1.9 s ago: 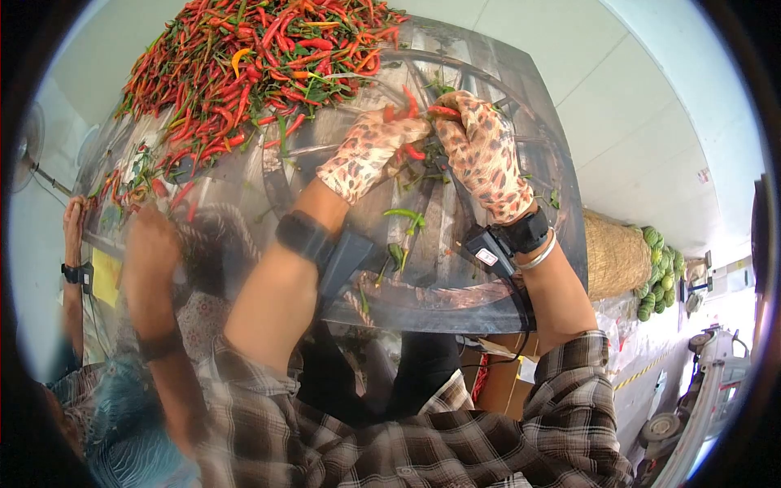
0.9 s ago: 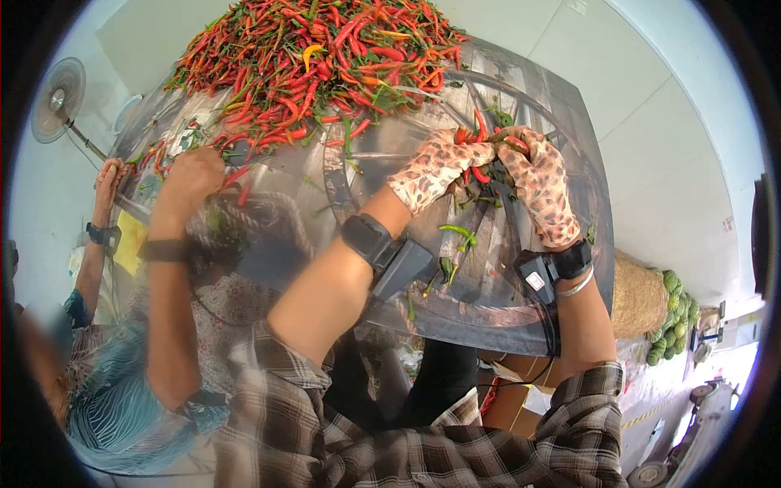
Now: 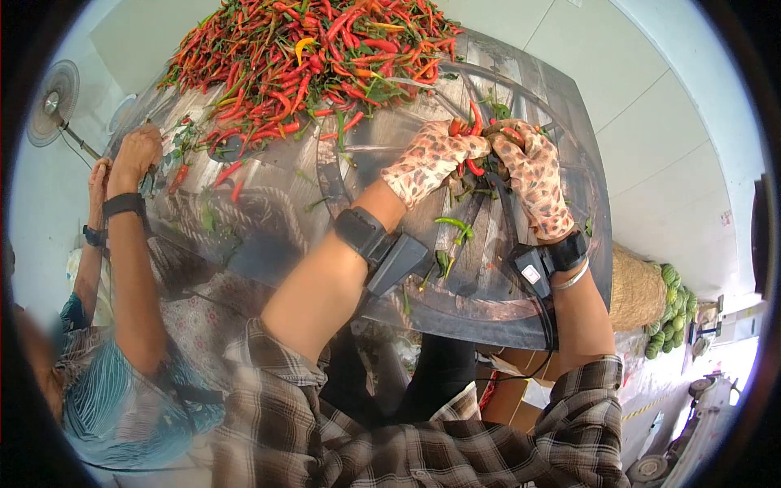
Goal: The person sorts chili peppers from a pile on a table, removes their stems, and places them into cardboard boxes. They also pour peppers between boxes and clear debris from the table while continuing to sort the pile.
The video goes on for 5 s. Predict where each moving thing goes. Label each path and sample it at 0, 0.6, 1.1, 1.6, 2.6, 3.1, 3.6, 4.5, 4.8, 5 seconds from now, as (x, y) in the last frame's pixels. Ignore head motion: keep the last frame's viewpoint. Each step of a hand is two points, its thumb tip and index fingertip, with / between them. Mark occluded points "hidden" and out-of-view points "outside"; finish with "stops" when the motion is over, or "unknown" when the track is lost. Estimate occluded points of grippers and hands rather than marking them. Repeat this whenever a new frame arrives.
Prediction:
handful of red chili peppers: (471, 138) (471, 139) (470, 139) (472, 143) (448, 115) (445, 119) (444, 128) (382, 389) (394, 382) (399, 381)
small bunch of red and green chilies: (505, 133) (504, 134) (504, 134) (504, 139) (506, 137) (529, 240) (562, 310) (570, 393) (547, 401) (550, 400)
left hand: (481, 152)/(477, 151) (482, 145)/(477, 148) (478, 146)/(478, 148) (488, 152)/(479, 150) (465, 113)/(462, 114) (455, 110)/(458, 112) (453, 137)/(453, 121) (382, 372)/(390, 370) (400, 364)/(399, 368) (409, 363)/(406, 367)
right hand: (498, 139)/(496, 131) (498, 141)/(492, 137) (495, 142)/(491, 138) (503, 141)/(490, 135) (513, 138)/(494, 131) (519, 256)/(515, 245) (557, 315)/(554, 300) (574, 397)/(569, 383) (558, 403)/(557, 390) (562, 403)/(561, 389)

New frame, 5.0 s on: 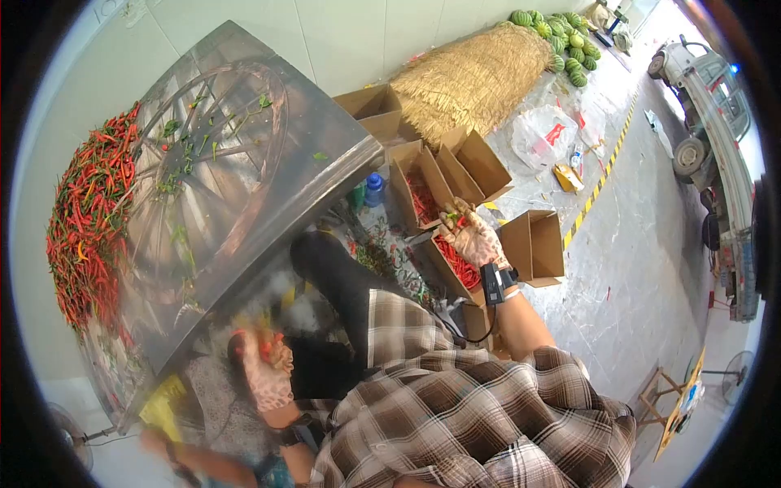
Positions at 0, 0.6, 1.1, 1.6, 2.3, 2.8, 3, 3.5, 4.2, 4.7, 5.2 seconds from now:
handful of red chili peppers: (262, 345) (271, 347) (273, 347) (277, 347) (279, 345) (283, 345) (276, 349) (289, 348) (295, 347) (302, 326) (305, 329)
small bunch of red and green chilies: (455, 220) (440, 221) (431, 223) (434, 227) (468, 251) (382, 253) (353, 269) (329, 303) hidden hidden hidden
left hand: (245, 330)/(263, 331) (256, 331)/(266, 327) (255, 338)/(268, 331) (259, 338)/(269, 329) (264, 335)/(273, 333) (264, 335)/(281, 326) (259, 343)/(274, 331) (273, 343)/(278, 335) (293, 343)/(300, 325) (308, 336)/(311, 317) (302, 335)/(301, 317)
right hand: (471, 209)/(456, 200) (459, 212)/(442, 202) (454, 203)/(428, 206) (454, 208)/(432, 210) (489, 234)/(468, 237) (388, 220)/(377, 233) (354, 237)/(341, 253) (321, 283)/(316, 293) (308, 348)/(304, 336) (312, 357)/(316, 343) (307, 348)/(305, 342)

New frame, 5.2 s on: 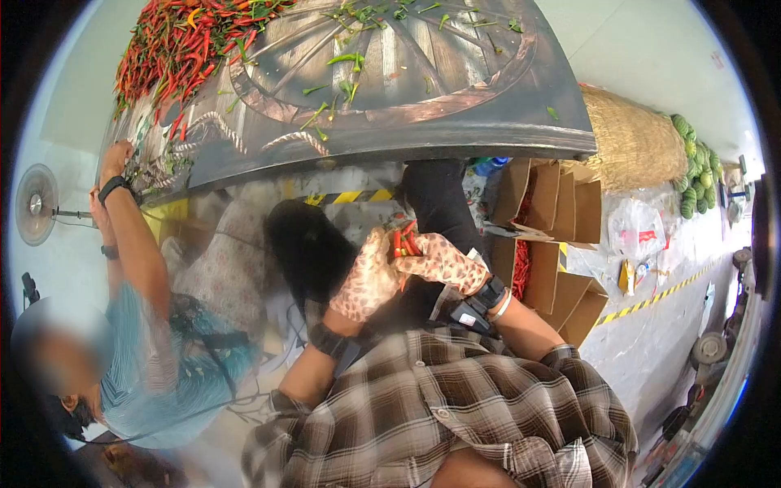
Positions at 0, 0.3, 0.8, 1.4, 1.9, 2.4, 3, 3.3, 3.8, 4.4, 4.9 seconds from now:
handful of red chili peppers: (404, 244) (414, 242) (489, 218) (572, 203) (568, 203) (558, 206) hidden hidden hidden hidden hidden
open cardboard box of dark red chilies: (526, 198) (526, 198) (526, 198) (526, 198) (526, 198) (526, 198) (526, 198) (529, 192) (532, 181) (583, 197) (536, 273)
left hand: (392, 248)/(407, 231) (375, 239)/(395, 231) (204, 201)/(216, 177) (267, 139)/(259, 116) (270, 128)/(269, 119) (270, 133)/(263, 115) (123, 167)/(113, 163) (269, 122)/(259, 126) (275, 127)/(262, 125) (299, 118)/(299, 107) (493, 276)/(533, 262)
right hand: (399, 265)/(393, 256) (411, 259)/(409, 256) (483, 233)/(478, 235) (561, 202)/(567, 207) (558, 203)/(564, 210) (553, 204)/(557, 209) (553, 221)/(563, 221) (543, 218)/(550, 221) (548, 202)/(549, 207) (609, 239)/(608, 241) (591, 316)/(595, 309)

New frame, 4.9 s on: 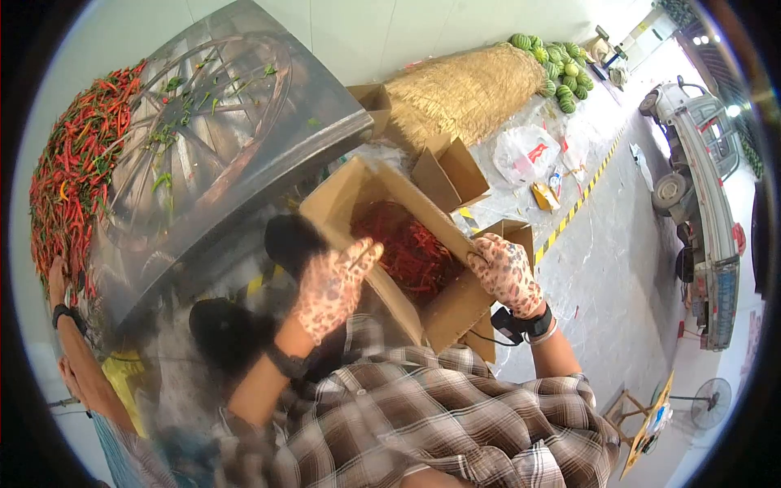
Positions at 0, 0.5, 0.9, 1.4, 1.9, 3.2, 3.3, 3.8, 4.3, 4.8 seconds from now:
left hand: (350, 281)/(374, 249) (341, 304)/(352, 286) (349, 305)/(356, 292) (353, 302)/(361, 292) (348, 308)/(358, 294) (347, 310)/(354, 273) (349, 312)/(355, 279) (352, 307)/(356, 284) stops
right hand: (475, 257)/(476, 248) (478, 265)/(475, 249) (419, 337)/(407, 319) (387, 251)/(382, 243) (394, 241)/(381, 233) (369, 289)/(355, 271) (371, 295)/(356, 275) (371, 285)/(358, 274) (368, 282)/(359, 272) (370, 288)/(360, 275)

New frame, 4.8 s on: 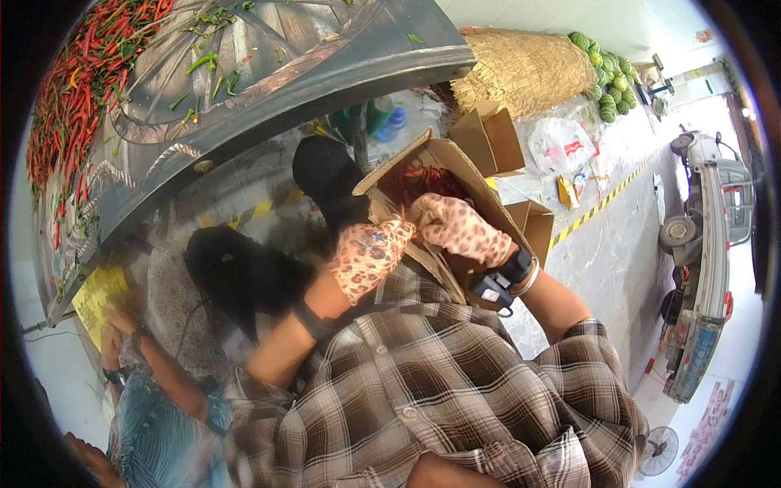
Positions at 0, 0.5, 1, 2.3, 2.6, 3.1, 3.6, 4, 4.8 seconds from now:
single red chili pepper: hidden hidden hidden hidden hidden hidden hidden (422, 203) (408, 229)
left hand: (396, 247)/(408, 229) (393, 247)/(400, 231) (394, 249)/(404, 231) (380, 258)/(399, 240) (381, 254)/(397, 237) (385, 257)/(400, 240) (384, 258)/(396, 243) (386, 257)/(400, 240) (388, 254)/(400, 227)
right hand: (424, 232)/(413, 216) (426, 235)/(415, 224) (421, 226)/(412, 215) (444, 207)/(445, 194) (437, 208)/(441, 189) (447, 203)/(451, 191) (446, 199)/(441, 201) (437, 205)/(421, 195) (415, 248)/(394, 223)

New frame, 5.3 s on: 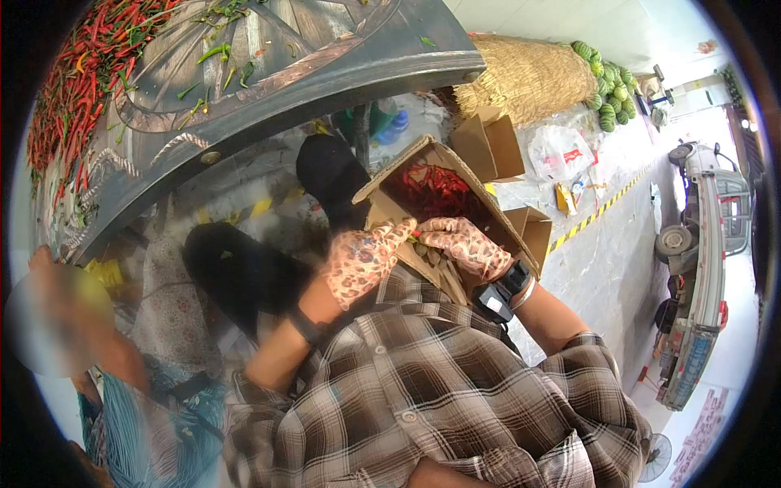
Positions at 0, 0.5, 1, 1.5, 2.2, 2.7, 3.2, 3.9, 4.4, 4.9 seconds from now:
open cardboard box of dark red chilies: (437, 216) (439, 216) (437, 215) (443, 213) (441, 211) (439, 214) (441, 211) (439, 213) (443, 212) (437, 187)
single red chili pepper: (416, 233) (416, 226) (404, 220) (409, 229) (410, 226) (404, 225) (406, 219) (423, 199) (430, 224) hidden
left hand: (390, 255)/(406, 224) (380, 246)/(401, 220) (390, 245)/(409, 215) (388, 247)/(407, 228) (398, 243)/(410, 231) (386, 236)/(407, 229) (399, 243)/(414, 232) (392, 241)/(417, 211) (396, 225)/(409, 210) (382, 200)/(396, 184)
right hand: (425, 239)/(416, 241) (426, 233)/(414, 230) (421, 230)/(409, 228) (418, 242)/(411, 241) (420, 237)/(420, 233) (420, 240)/(422, 233) (427, 244)/(422, 237) (440, 202)/(435, 206) (449, 222)/(439, 223) (379, 276)/(350, 259)

